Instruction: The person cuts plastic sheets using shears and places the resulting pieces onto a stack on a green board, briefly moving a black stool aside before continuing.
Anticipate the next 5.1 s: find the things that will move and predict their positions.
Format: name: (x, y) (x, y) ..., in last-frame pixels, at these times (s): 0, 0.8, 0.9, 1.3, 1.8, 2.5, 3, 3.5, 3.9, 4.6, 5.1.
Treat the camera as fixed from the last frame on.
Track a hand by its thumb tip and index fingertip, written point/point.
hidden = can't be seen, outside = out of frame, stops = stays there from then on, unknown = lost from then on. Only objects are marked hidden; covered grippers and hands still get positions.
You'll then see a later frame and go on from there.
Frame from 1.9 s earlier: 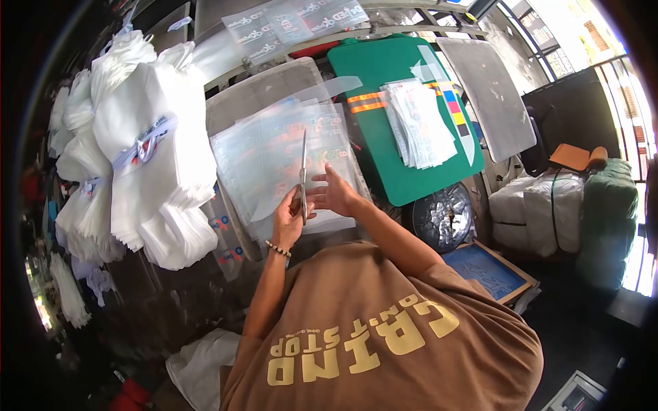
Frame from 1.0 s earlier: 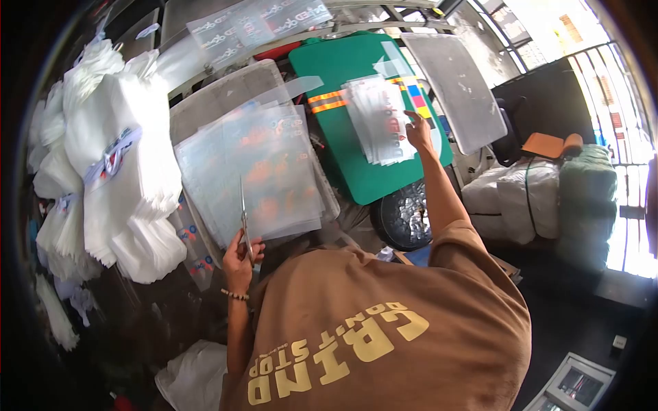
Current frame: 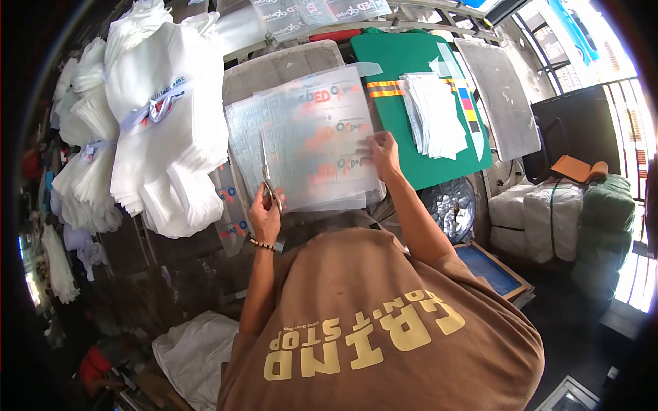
metal shears: (266, 177) (281, 160) (297, 148) (300, 148) (286, 152) (300, 230) (318, 212) (321, 212) (325, 201) (332, 179) (341, 150)
printed translucent plastic sheet: (327, 139) (343, 166) (348, 165) (347, 173) (341, 164) (320, 142) (318, 145) (318, 145) (320, 147) (323, 144) (332, 137)
left hand: (281, 194)/(266, 180) (281, 188)/(271, 167) (291, 179)/(284, 155) (297, 176)/(290, 153) (294, 176)/(282, 157) (303, 256)/(294, 231) (319, 238)/(312, 214) (327, 234)/(322, 212) (330, 219)/(326, 200) (337, 198)/(332, 183) (345, 169)/(335, 157)
right hand: (366, 135)/(370, 134) (365, 135)/(361, 125) (366, 129)/(370, 122) (391, 203)/(410, 188) (380, 193)/(383, 188) (338, 177)/(345, 166) (332, 182)/(343, 169) (332, 182)/(342, 171) (333, 186)/(341, 175) (340, 191)/(343, 179) (347, 192)/(350, 180)

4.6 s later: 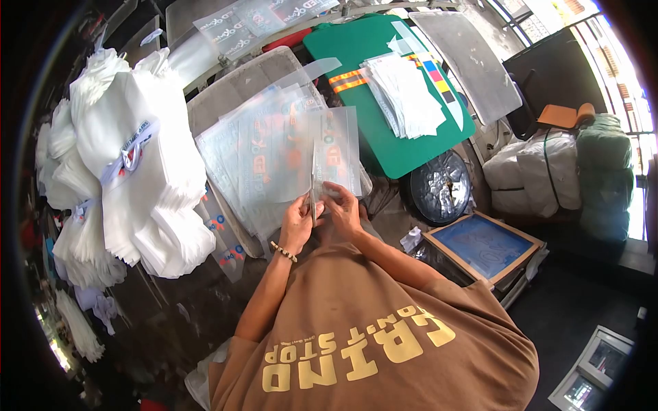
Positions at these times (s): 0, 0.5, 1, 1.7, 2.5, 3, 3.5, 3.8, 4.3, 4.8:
metal shears: (313, 185) (315, 154) (317, 141) (319, 160) (275, 244) (290, 218) (290, 216) (290, 214) (290, 206) (289, 193)
printed translucent plastic sheet: (296, 152) (303, 142) (292, 141) (292, 141) (277, 148) (282, 153) (283, 152) (283, 152) (284, 154) (283, 167)
printed plastic strip: hidden hidden (357, 145) (409, 99) (402, 97) stops
left hand: (321, 203)/(314, 189) (323, 171)/(312, 162) (327, 158)/(321, 149) (324, 181)/(317, 164) (285, 268)/(274, 247) (300, 240)/(287, 221) (299, 237)/(286, 219) (299, 237)/(288, 218) (298, 228)/(287, 211) (299, 213)/(288, 198)
right hand: (324, 195)/(324, 182) (331, 194)/(331, 181) (364, 188)/(360, 167) (395, 140)/(408, 134) (299, 174)/(300, 159) (302, 181)/(306, 165) (304, 181)/(308, 164) (305, 180)/(308, 164) (304, 184)/(305, 165) (307, 189)/(306, 172)

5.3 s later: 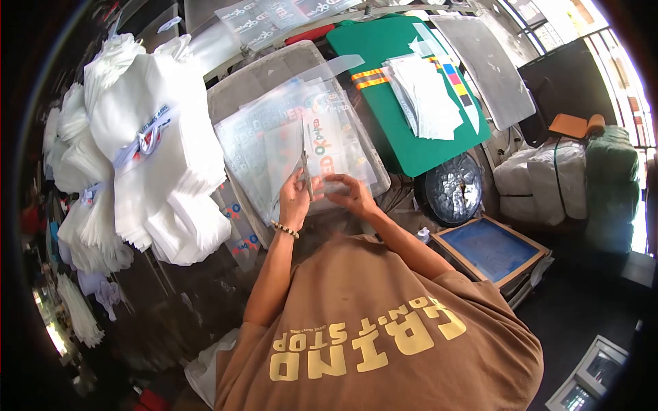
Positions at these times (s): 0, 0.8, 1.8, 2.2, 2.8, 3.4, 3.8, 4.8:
metal shears: (304, 160) (340, 191) (259, 172) (256, 187) (278, 162) (285, 164) (284, 169) (287, 171)
round black stool: (450, 188) (450, 188) (450, 188) (450, 188) (450, 188) (435, 207) (387, 228) (402, 230)
printed translucent plastic sheet: (298, 156) (294, 169) (276, 159) (402, 104) (427, 98) stops
left hand: (316, 176)/(306, 166) (341, 212)/(333, 194) (272, 189)/(260, 180) (271, 203)/(255, 192) (287, 187)/(276, 168) (282, 191)/(281, 168) stops
right hand: (331, 195)/(328, 178) (440, 122)/(441, 101) (282, 166)/(288, 148) (409, 96)/(414, 84) (434, 211)/(430, 229) (431, 226)/(420, 221) (393, 256)/(388, 254) (399, 248)/(422, 235)

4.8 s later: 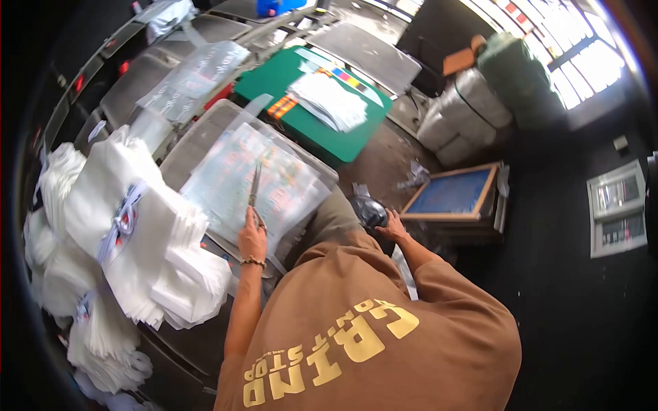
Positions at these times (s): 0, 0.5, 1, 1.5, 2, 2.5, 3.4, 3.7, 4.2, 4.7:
metal shears: (253, 201) (251, 199) (231, 197) (234, 198) stops
left hand: (258, 222)/(247, 204) (257, 222)/(243, 202) (248, 214)/(232, 204) (251, 213)/(233, 203) (252, 219)/(235, 210) (256, 212)/(239, 207) (257, 206)/(240, 205) (257, 215)/(240, 202) stops
right hand: (374, 227)/(386, 207) (380, 214)/(381, 211) (371, 153)/(381, 161) (297, 169)/(296, 143) (299, 170)/(298, 144) (294, 171)/(296, 148) (296, 170)/(297, 149) (298, 166)/(296, 146) (301, 169)/(300, 151) (304, 168)/(300, 158)

